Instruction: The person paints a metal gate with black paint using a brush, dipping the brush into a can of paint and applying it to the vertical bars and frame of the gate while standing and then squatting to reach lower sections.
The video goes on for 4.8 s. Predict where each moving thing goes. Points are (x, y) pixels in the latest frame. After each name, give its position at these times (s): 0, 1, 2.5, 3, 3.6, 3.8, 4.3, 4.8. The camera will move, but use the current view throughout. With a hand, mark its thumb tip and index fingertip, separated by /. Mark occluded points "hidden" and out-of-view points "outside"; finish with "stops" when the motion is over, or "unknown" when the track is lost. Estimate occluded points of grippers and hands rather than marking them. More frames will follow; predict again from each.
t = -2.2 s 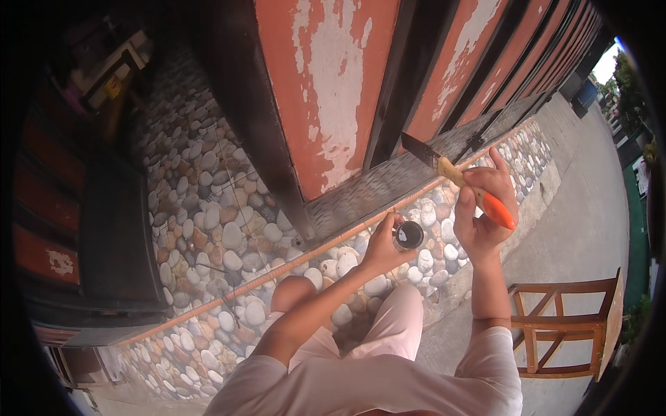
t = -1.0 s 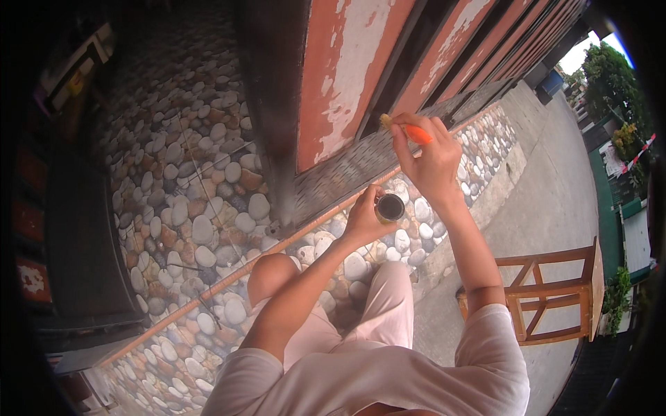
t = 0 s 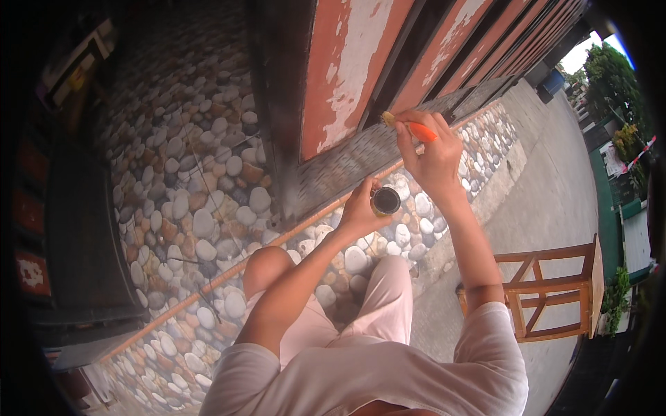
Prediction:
paintbrush with orange-tipped handle: (402, 125) (430, 95) (478, 48) (434, 89) (478, 38) (440, 100) outside hidden
right hand: (398, 124)/(404, 121) (417, 90)/(428, 92) (458, 42)/(470, 42) (430, 78)/(442, 77) (466, 46)/(481, 38) (433, 97)/(445, 88) (509, 11)/outside unknown

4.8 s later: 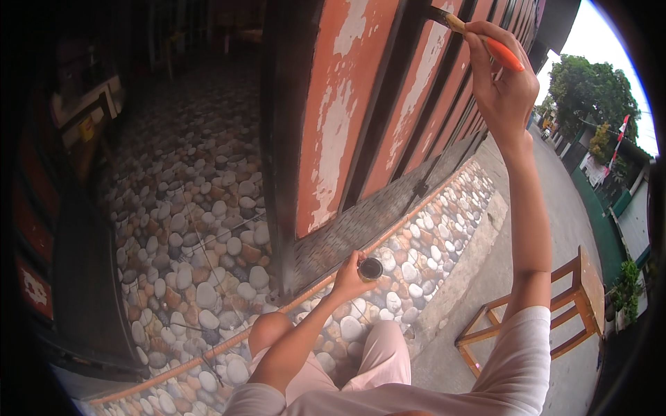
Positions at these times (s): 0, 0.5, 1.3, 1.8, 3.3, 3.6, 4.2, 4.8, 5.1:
paintbrush with orange-tipped handle: (470, 33) (443, 64) outside outside (483, 14) (392, 166) (381, 193) (384, 260) (376, 266)
right hand: (455, 43)/(464, 30) (436, 65)/(440, 54) outside outside (462, 8)/outside (392, 173)/(389, 165) (383, 196)/(385, 189) (381, 255)/(386, 251) (375, 264)/(377, 260)

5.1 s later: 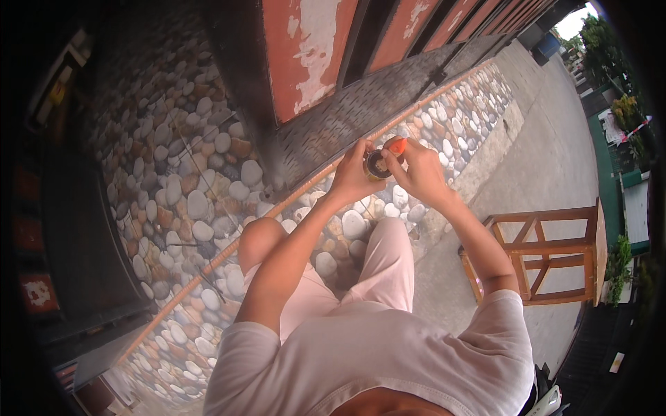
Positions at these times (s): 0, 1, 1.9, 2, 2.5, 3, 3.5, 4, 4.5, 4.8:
paintbrush with orange-tipped handle: (387, 158) (422, 155) (402, 186) (405, 189) (428, 154) (426, 93) (416, 66) (405, 75) (440, 41) (400, 63)
right hand: (386, 156)/(389, 150) (429, 151)/(428, 151) (414, 203)/(410, 193) (417, 207)/(411, 197) (441, 149)/(439, 147) (431, 95)/(435, 89) (411, 69)/(419, 62) (399, 77)/(406, 70) (429, 47)/(440, 41) (398, 65)/(405, 56)

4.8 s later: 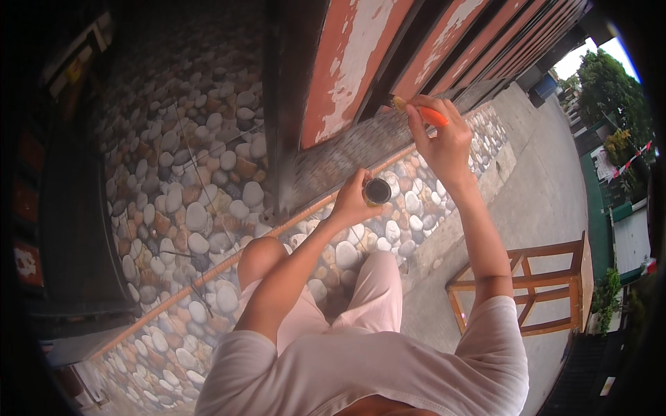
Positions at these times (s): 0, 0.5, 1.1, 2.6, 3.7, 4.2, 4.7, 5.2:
paintbrush with orange-tipped handle: (410, 107) (418, 94) (447, 57) (511, 0) hidden hidden hidden hidden
right hand: (408, 108)/(415, 101) (418, 91)/(426, 84) (443, 53)/(452, 49) outside unknown

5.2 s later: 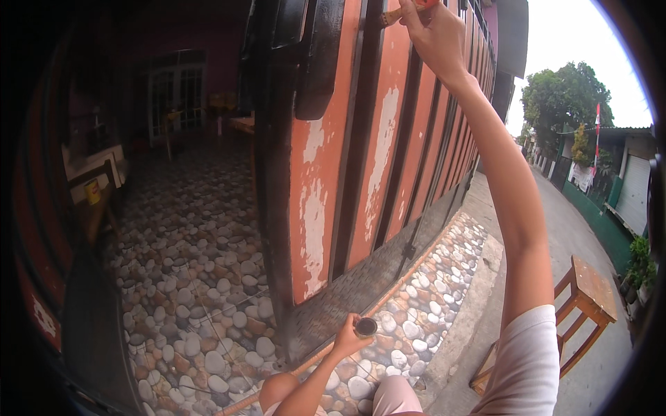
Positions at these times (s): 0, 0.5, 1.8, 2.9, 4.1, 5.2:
paintbrush with orange-tipped handle: (406, 9) hidden (360, 269) (361, 268) (363, 264) (391, 174)
small can of black paint: (365, 328) (367, 328) (364, 333) (360, 338) (354, 346) (360, 345)
left hand: (375, 338)/(360, 318) (376, 338)/(361, 318) (372, 344)/(359, 322) (370, 348)/(356, 325) (363, 355)/(353, 331) (367, 354)/(357, 332)
right hand: outside/(412, 1) (411, 38)/(416, 41) (357, 270)/(363, 265) (361, 269)/(358, 267) (359, 263)/(365, 264) (392, 175)/(384, 182)

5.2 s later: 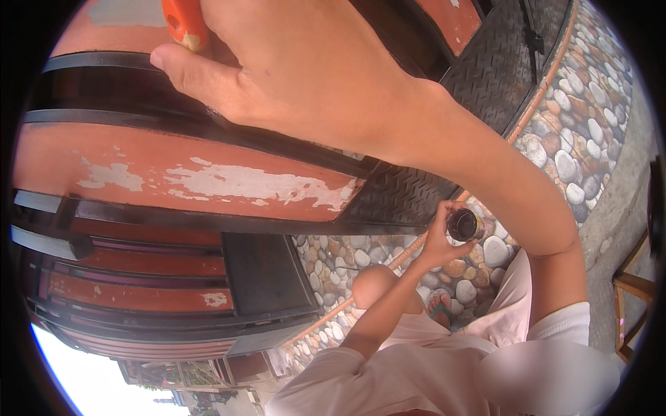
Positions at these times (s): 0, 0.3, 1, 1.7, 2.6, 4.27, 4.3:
paintbrush with orange-tipped handle: (198, 52) (210, 85) (117, 42) (119, 45) hidden (210, 74) (225, 81)
right hand: (182, 72)/(222, 59) (198, 99)/(231, 87) (105, 65)/(145, 52) (95, 70)/(127, 45) unknown

